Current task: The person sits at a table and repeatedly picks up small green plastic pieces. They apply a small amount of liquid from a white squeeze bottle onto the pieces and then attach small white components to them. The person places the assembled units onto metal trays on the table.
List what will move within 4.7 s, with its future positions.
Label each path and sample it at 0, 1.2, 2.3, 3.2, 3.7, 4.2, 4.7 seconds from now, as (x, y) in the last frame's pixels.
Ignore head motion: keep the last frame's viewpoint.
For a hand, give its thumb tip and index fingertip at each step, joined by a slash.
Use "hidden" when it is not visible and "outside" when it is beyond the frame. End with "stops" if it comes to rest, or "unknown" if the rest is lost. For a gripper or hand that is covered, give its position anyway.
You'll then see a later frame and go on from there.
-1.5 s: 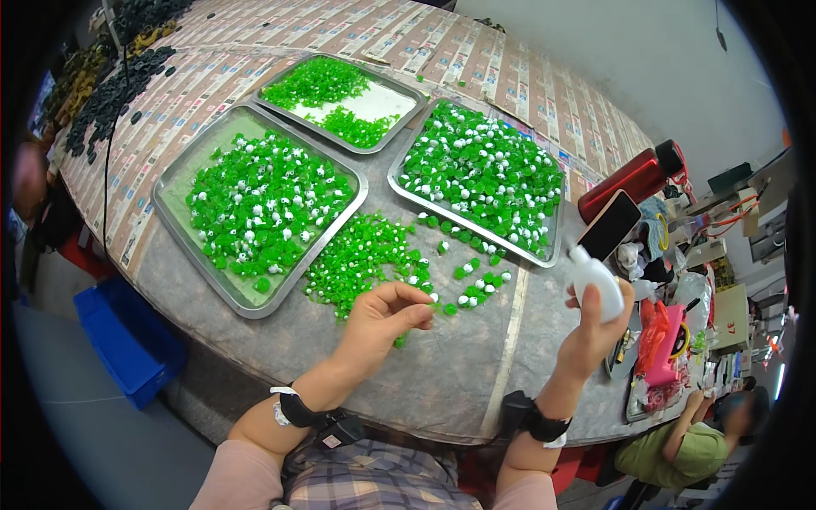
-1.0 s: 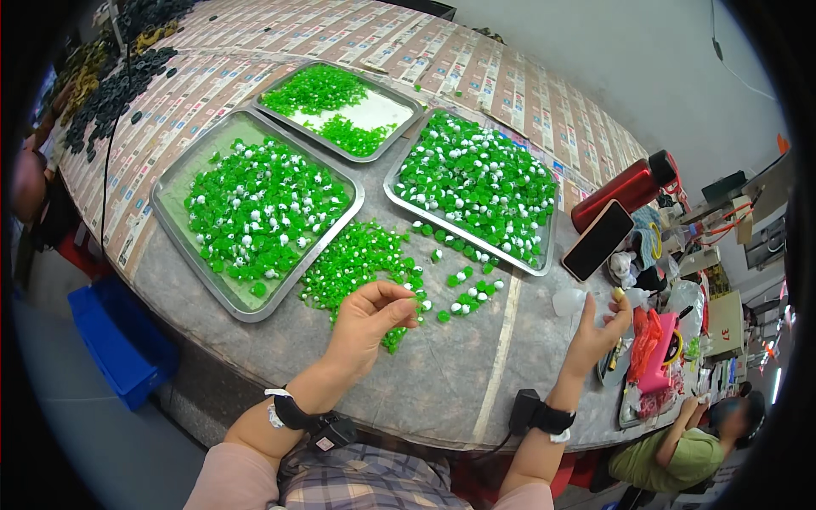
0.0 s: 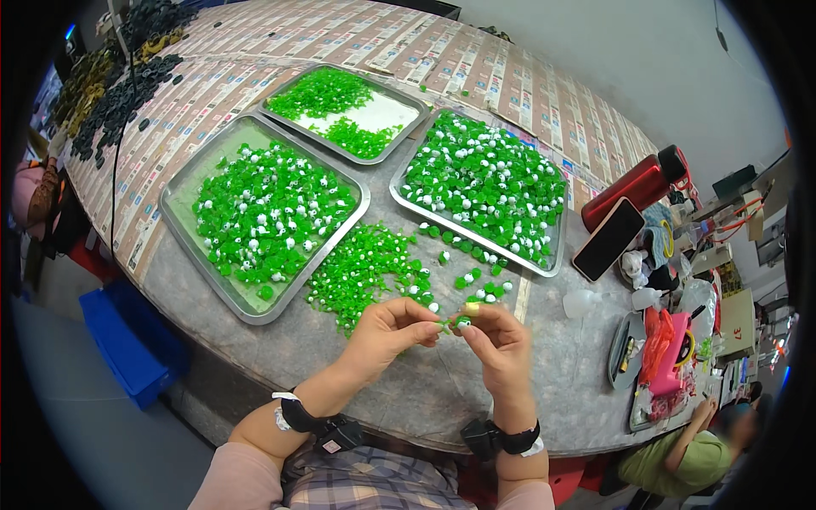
white squeeze bottle: (580, 303) (580, 303) (580, 303) (588, 297) (568, 342) (526, 352) (533, 349)
green and white bead: (460, 324) (443, 320) hidden hidden hidden hidden hidden
right hand: (465, 332)/(470, 311) (462, 326)/(457, 312) (458, 334)/(463, 322) (582, 299)/(593, 294) (572, 362)/(593, 320) (504, 365)/(548, 329) (515, 361)/(552, 328)

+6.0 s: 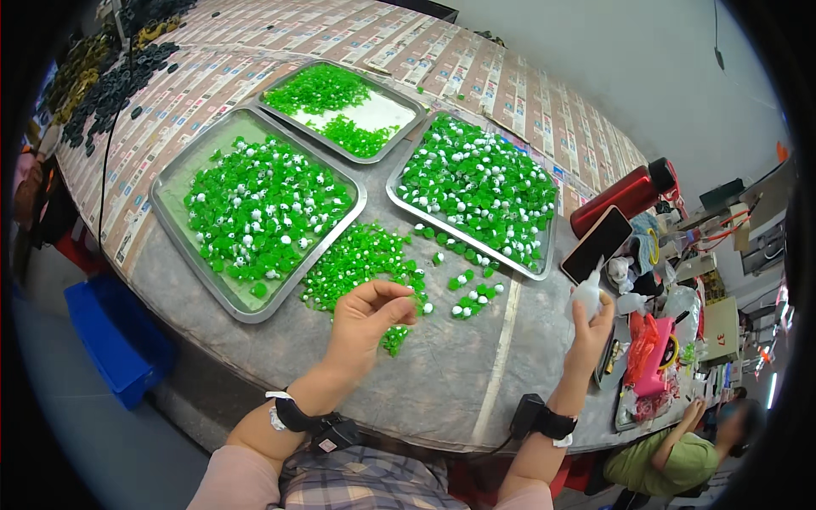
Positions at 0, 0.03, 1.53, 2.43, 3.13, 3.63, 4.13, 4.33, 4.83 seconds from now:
white squeeze bottle: (587, 297) (585, 300) (571, 312) stops
small green plastic piece: (414, 300) (416, 300) (438, 335) (438, 326) (438, 325) (441, 324) (443, 333) (442, 334) hidden
green and white bead: (427, 309) (427, 309) (443, 337) (445, 337) (445, 336) (452, 328) (451, 333) (450, 334) hidden
left hand: (407, 302)/(410, 295) (407, 299)/(409, 294) (428, 333)/(432, 328) (425, 322)/(431, 320) (427, 322)/(433, 318) (430, 322)/(435, 319) (436, 339)/(437, 330) (437, 340)/(436, 332) (318, 249)/(334, 237)
right hand: (582, 303)/(594, 295) (580, 303)/(592, 295) (451, 342)/(449, 328) (447, 344)/(449, 327) (445, 348)/(456, 329) (456, 335)/(464, 321) (456, 336)/(453, 320) (454, 338)/(448, 323) (445, 314)/(446, 301)

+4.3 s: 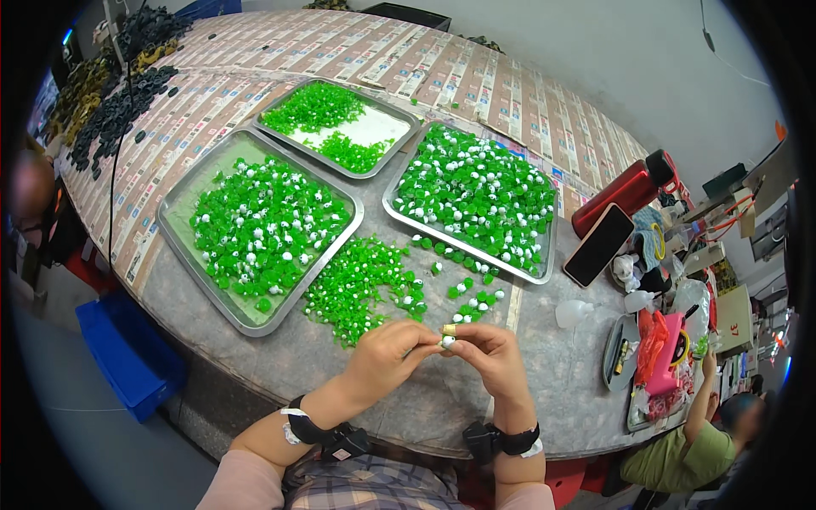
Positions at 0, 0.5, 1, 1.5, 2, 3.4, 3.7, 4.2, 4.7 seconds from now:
white squeeze bottle: (573, 314) (573, 314) (573, 314) (573, 314) (573, 314) (542, 353) (517, 358) (519, 357) (529, 357)
small green plastic piece: hidden hidden hidden (423, 307) (434, 322) (432, 336) stops
left hand: (435, 347)/(434, 340) (316, 264)/(332, 251) (356, 282)/(371, 279) (393, 297)/(404, 293) (414, 315)/(426, 309) (423, 333)/(426, 329) stops
right hand: (453, 345)/(447, 331) (444, 322)/(445, 310) (430, 326)/(432, 314) (431, 317)/(436, 311) (440, 325)/(441, 314) (533, 375)/(559, 334) (491, 376)/(534, 341) (489, 371)/(532, 338) (520, 374)/(543, 341)

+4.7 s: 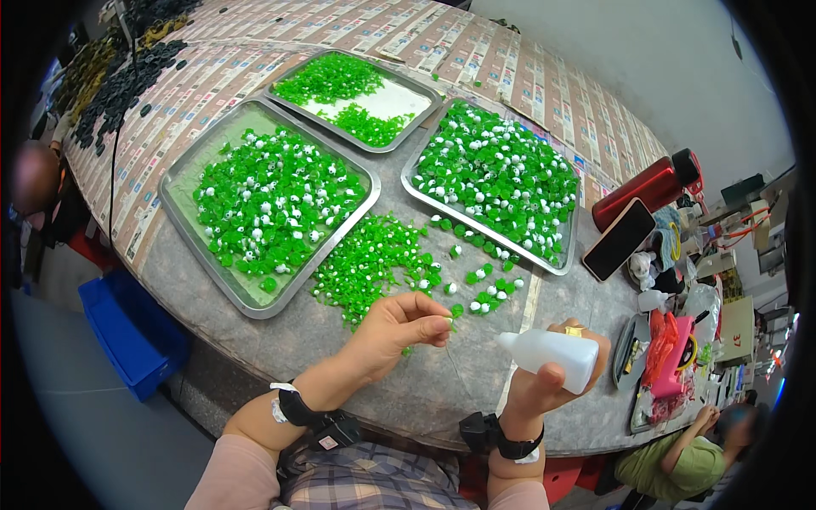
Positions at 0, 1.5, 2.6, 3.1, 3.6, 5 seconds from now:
white squeeze bottle: (555, 356) (590, 302) stops
small green plastic piece: (451, 323) (430, 298) (452, 324) (452, 321) (457, 337) hidden
green and white bead: (456, 310) (456, 310) (462, 328) (461, 324) (465, 336) hidden
left hand: (442, 322)/(447, 319) (419, 296)/(422, 288) (444, 323)/(450, 317) (442, 326)/(446, 319) (450, 344)/(449, 335) (444, 316)/(460, 313)
right hand: (547, 375)/(568, 338) (494, 309)/(504, 309) (468, 335)/(470, 316) (465, 333)/(470, 317) (470, 342)/(466, 325) (466, 330)/(474, 324)

